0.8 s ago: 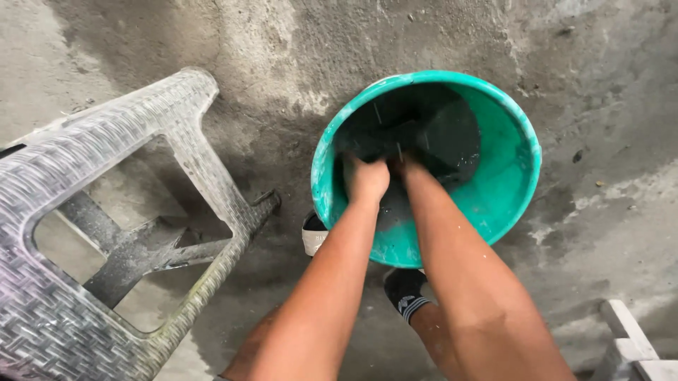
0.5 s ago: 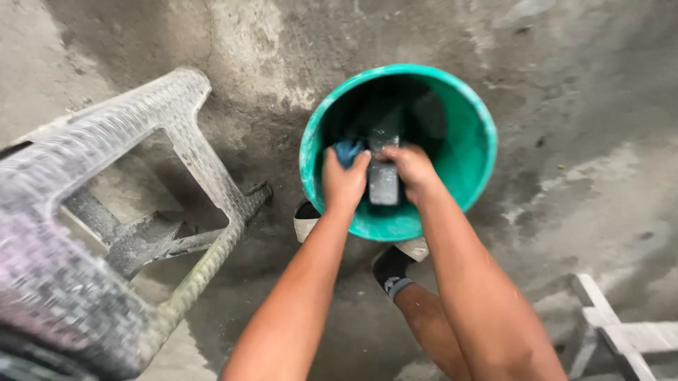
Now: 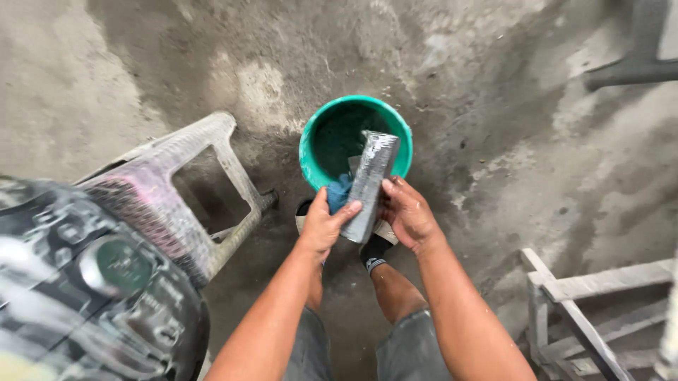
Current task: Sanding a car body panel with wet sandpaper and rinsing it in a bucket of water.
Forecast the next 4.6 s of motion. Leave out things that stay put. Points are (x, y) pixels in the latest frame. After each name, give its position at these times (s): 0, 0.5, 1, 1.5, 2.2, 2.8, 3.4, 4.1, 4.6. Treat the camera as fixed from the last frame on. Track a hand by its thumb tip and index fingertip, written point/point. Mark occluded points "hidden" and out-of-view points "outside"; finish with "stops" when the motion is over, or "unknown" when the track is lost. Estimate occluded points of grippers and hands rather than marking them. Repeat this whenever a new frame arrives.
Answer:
blue cloth: (338, 194) (342, 226) (341, 234) (327, 180) hidden hidden (287, 172) (306, 149) (322, 132)
long grey sanding block: (370, 185) (374, 208) (382, 224) (356, 175) hidden hidden (340, 170) (340, 170) (377, 134)
yellow-backed sandpaper sheet: hidden hidden (414, 212) (418, 173) (326, 161) (319, 155) (302, 164) (304, 163) (324, 157)
left hand: (359, 204)/(349, 189) (366, 245)/(362, 212) (364, 256)/(359, 217) (354, 190)/(330, 175) (329, 161)/(329, 159) (318, 164)/(320, 163) (300, 181)/(301, 176) (302, 177)/(305, 172) (323, 160)/(324, 158)
right hand: (386, 183)/(375, 174) (405, 206)/(378, 202) (432, 212)/(418, 209) (446, 178)/(431, 177) (337, 170)/(336, 174) (339, 152)/(341, 149) (343, 163)/(345, 158) (355, 170)/(353, 162) (363, 147)/(361, 144)

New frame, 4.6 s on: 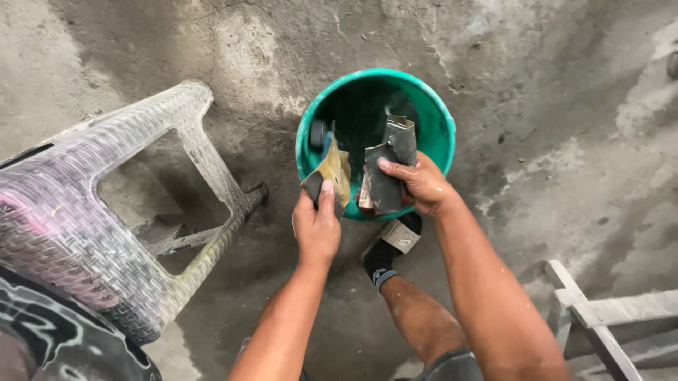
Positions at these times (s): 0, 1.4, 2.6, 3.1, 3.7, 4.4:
blue cloth: (327, 143) (320, 151) (356, 162) (337, 175) (326, 194) outside
long grey sanding block: (400, 148) (431, 177) hidden hidden hidden hidden
yellow-backed sandpaper sheet: (329, 177) (331, 178) (359, 199) (349, 181) (362, 209) (543, 372)
dark folded sandpaper: (379, 182) (380, 179) (379, 174) (409, 195) (400, 206) (455, 282)
left hand: (328, 182)/(329, 176) (330, 184)/(333, 178) (375, 206)/(356, 186) (362, 205)/(327, 173) (354, 218)/(327, 194) outside/(530, 346)
right hand: (381, 163)/(376, 156) (399, 192)/(398, 174) (385, 167)/(371, 168) (419, 182)/(412, 173) (395, 209)/(395, 190) (451, 293)/(455, 261)

